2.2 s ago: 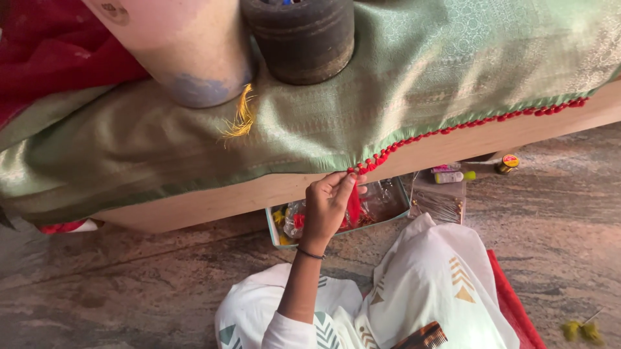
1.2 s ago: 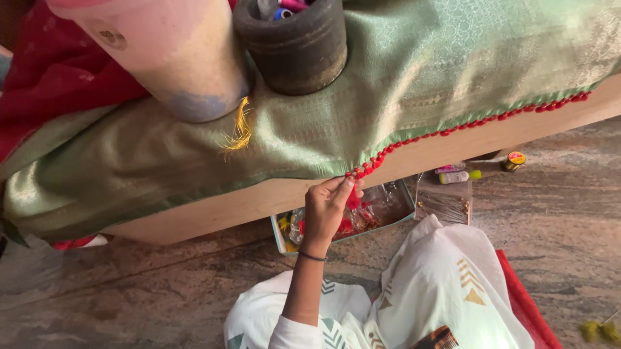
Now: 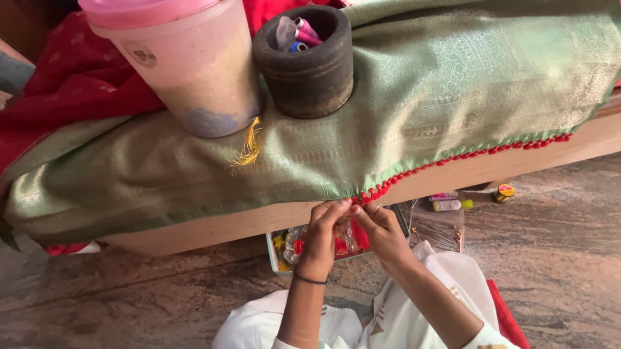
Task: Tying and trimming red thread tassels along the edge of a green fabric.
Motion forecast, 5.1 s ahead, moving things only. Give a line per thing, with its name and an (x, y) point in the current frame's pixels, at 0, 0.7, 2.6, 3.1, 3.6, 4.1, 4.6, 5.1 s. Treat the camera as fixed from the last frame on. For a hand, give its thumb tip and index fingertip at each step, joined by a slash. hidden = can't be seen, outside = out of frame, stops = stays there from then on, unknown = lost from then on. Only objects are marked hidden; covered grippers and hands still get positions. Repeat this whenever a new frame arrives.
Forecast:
red thread bundle: (358, 231) (355, 237) (338, 218) (335, 222) (337, 227) stops
green silk fabric: (344, 143) (342, 144) (334, 133) (330, 132) (331, 138) stops
left hand: (344, 202)/(354, 206) (350, 203)/(357, 204) (336, 194)/(338, 195) (334, 195)/(333, 195) (337, 199)/(338, 200) stops

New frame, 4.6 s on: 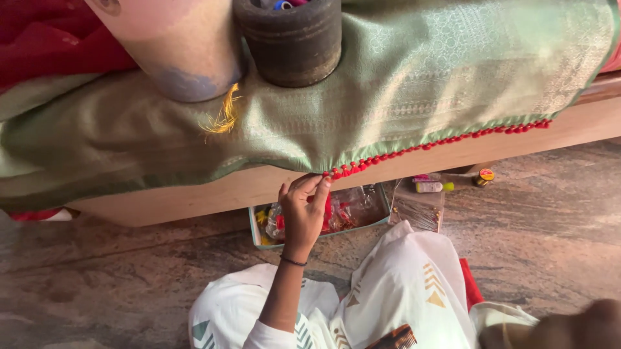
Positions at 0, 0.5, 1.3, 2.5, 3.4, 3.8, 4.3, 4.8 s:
left hand: (327, 180)/(328, 180) (330, 177)/(331, 177) (334, 184)/(344, 187) (323, 184)/(330, 181) (328, 186)/(326, 185) (328, 184)/(328, 185) (327, 185)/(332, 185) (330, 185)/(327, 181)

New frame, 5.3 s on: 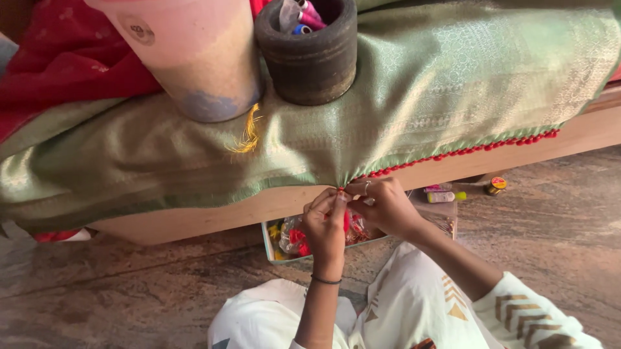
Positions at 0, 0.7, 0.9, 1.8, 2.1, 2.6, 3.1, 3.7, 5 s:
thin gold thread strand: hidden hidden (324, 169) (339, 193) (342, 193) (347, 193) (328, 185) (341, 193) hidden
left hand: (341, 197)/(347, 196) (345, 196)/(349, 202) (345, 196)/(346, 201) (356, 202)/(346, 199) (345, 196)/(344, 182) (342, 194)/(343, 194) (345, 194)/(342, 190) (334, 189)/(334, 191) (350, 189)/(344, 186)
right hand: (348, 202)/(344, 193) (371, 195)/(363, 192) (364, 205)/(364, 206) (357, 187)/(353, 188) (357, 184)/(353, 186) (352, 200)/(354, 199) (351, 198)/(349, 191) (358, 193)/(360, 195) (360, 186)/(354, 179)

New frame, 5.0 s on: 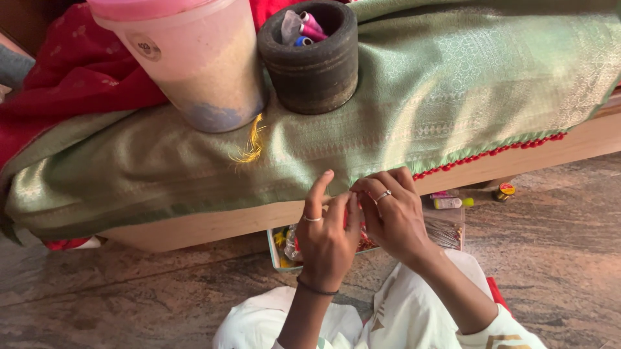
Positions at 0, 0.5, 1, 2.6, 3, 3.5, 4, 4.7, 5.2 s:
red thread bundle: hidden (355, 220) (359, 214) (363, 207) (363, 207) (363, 207) (363, 207) (365, 204) (366, 202)
black-handled scissors: hidden hidden hidden hidden hidden (460, 321) (416, 262) (416, 256) (435, 244)
left hand: (352, 197)/(346, 194) (345, 195)/(345, 195) (337, 191)/(350, 196) (335, 197)/(335, 199) (333, 201)/(333, 203) (335, 197)/(335, 199) (334, 198)/(336, 200) (339, 200)/(340, 203) (346, 191)/(348, 183)
right hand: (362, 194)/(356, 187) (358, 201)/(358, 195) (374, 183)/(372, 180) outside unknown

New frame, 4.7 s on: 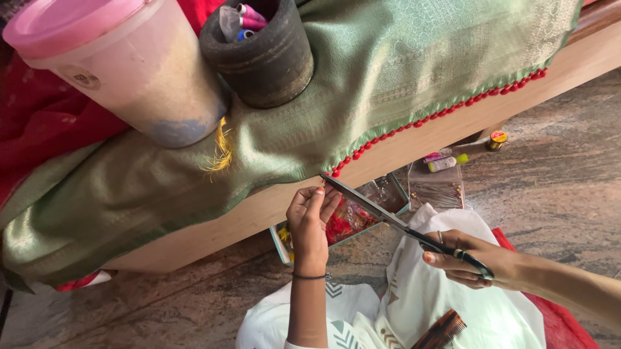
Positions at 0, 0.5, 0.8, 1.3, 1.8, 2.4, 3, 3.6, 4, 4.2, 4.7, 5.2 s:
red thread bundle: (332, 191) (334, 189) (336, 196) (340, 205) (340, 217) (337, 214) (338, 211) (334, 216) (336, 218) (346, 222) (398, 256) (398, 256)
black-handled scissors: (406, 230) (424, 214) (430, 204) (439, 180) (426, 171) (417, 170) (419, 171) (480, 290) hidden hidden hidden hidden
left hand: (319, 190)/(321, 192) (325, 179)/(326, 170) (325, 178)/(334, 173) (329, 180)/(340, 181) (331, 187)/(341, 181) (331, 189)/(341, 183) (333, 186)/(343, 186) (324, 197)/(332, 193) (326, 199)/(337, 195) (327, 200)/(338, 197) (318, 213)/(317, 213) (309, 180)/(313, 177)
right hand: (425, 256)/(430, 262) (453, 237)/(452, 242) (457, 231)/(458, 225) (467, 214)/(471, 198) (472, 203)/(460, 167) (448, 199)/(443, 176) (450, 203)/(449, 176) (498, 314)/(484, 297) (458, 324)/(454, 314) (381, 254)/(374, 225) (462, 271)/(465, 274) (460, 277)/(465, 278)

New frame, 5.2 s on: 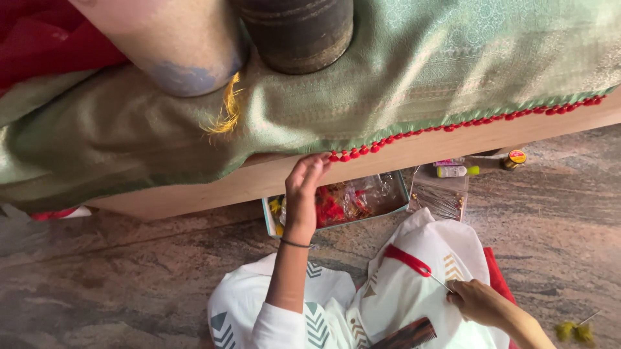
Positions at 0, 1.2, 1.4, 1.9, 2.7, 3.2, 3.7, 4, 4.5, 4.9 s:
green silk fabric: (335, 100) (332, 106) (324, 108) (325, 97) (311, 109) (317, 118) (337, 117) (333, 113) (346, 115) (355, 113)
left hand: (320, 165)/(324, 163) (338, 176)/(340, 171) (336, 176)/(339, 171) (321, 178)/(329, 174) (342, 173)/(349, 172) (324, 175)/(357, 164) (329, 176)/(367, 167) (373, 170)/(377, 166) (371, 173)/(381, 168) (338, 167)/(395, 160)
right hand: (450, 295)/(454, 296) (362, 170)/(363, 160) (352, 177)/(364, 162) (445, 139)/(435, 138) (469, 139)/(464, 133) (501, 130)/(493, 128) (533, 131)/(528, 133) (527, 132)/(521, 131) (541, 125)/(536, 122) (542, 126)/(534, 127)

